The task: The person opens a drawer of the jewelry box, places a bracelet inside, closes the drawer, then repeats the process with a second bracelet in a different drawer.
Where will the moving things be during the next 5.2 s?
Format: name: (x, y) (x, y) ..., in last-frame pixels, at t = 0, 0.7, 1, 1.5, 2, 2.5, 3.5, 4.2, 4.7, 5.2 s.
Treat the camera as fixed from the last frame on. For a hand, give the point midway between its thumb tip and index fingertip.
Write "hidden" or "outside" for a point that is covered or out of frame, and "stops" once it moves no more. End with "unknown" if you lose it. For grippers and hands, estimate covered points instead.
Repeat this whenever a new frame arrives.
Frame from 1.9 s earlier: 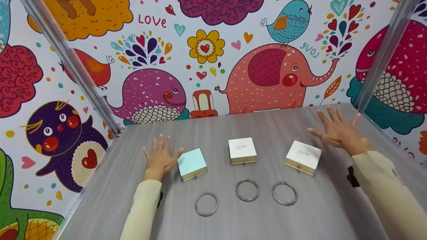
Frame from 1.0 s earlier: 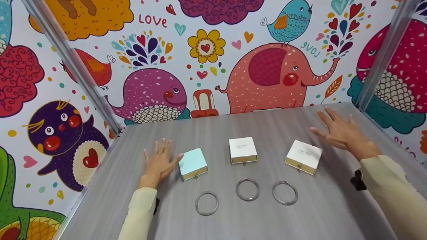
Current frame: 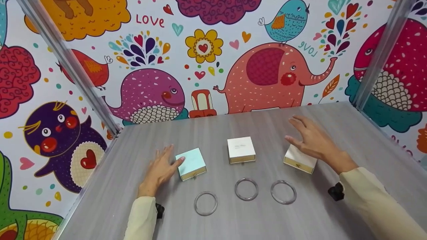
left hand: (178, 154) (177, 157) (177, 160) (179, 162) stops
right hand: (287, 132) (261, 151) (250, 156) (230, 168) (217, 173) (206, 175) (199, 174) (195, 179) stops

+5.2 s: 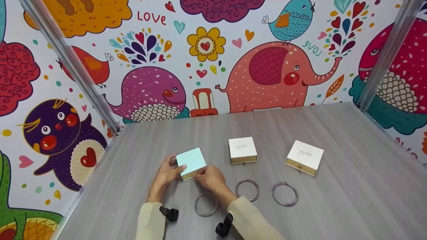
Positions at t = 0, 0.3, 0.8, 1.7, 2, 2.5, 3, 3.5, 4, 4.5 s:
right hand: (196, 180) (197, 180) (196, 181) (200, 187) (202, 189) (203, 192) (204, 195) stops

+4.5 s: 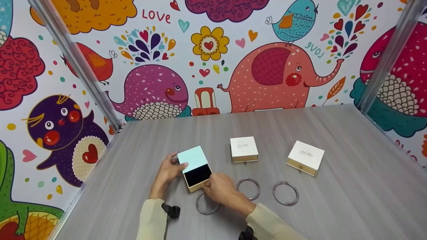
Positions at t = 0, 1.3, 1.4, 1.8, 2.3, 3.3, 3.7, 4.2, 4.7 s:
translucent purple bangle bracelet: (207, 202) (207, 202) (207, 202) (209, 204) (209, 201) (201, 178) (200, 177) (198, 175) (197, 175)
right hand: (207, 194) (212, 197) (213, 198) (215, 198) (218, 193) (211, 178) (210, 176) (208, 173) (208, 173)

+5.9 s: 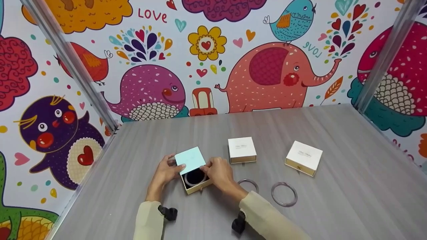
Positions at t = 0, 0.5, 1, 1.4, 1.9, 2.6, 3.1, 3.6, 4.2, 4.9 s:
right hand: (203, 173) (204, 173) (204, 181) (202, 191) (198, 193) (198, 192) (199, 193) (198, 193) (198, 191) (197, 189)

